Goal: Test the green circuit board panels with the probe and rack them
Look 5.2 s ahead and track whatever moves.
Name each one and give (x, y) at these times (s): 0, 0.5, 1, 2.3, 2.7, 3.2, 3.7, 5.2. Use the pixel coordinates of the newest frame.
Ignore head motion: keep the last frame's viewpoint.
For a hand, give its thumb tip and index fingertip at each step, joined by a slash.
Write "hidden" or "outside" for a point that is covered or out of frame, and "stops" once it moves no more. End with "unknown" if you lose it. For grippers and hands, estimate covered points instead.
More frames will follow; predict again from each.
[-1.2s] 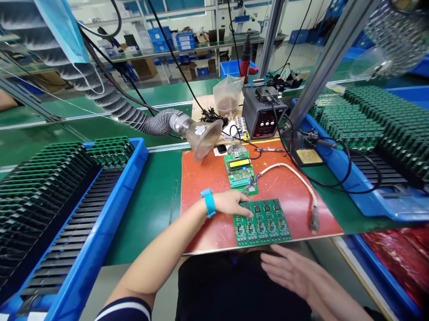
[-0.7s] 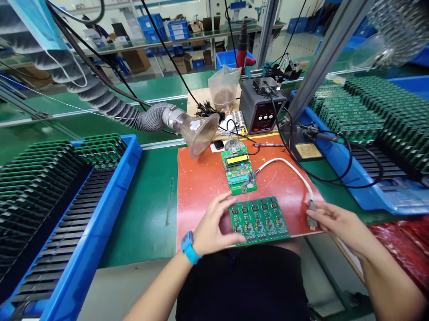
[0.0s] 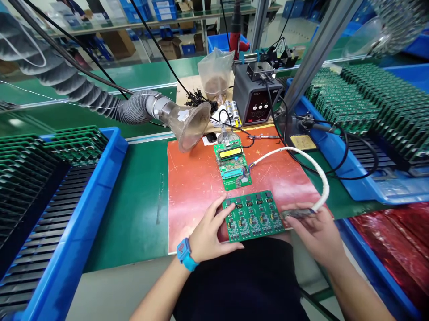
test probe with white cable: (299, 213) (297, 219) (297, 219) (298, 217) (297, 217) (297, 217) (297, 217) (282, 218)
right hand: (288, 216)/(294, 207) (285, 221)/(291, 217) (284, 222)/(293, 217) (286, 219)/(291, 215) (286, 220)/(293, 216) (285, 219)/(293, 216) (285, 219)/(293, 216) (273, 222)/(274, 215)

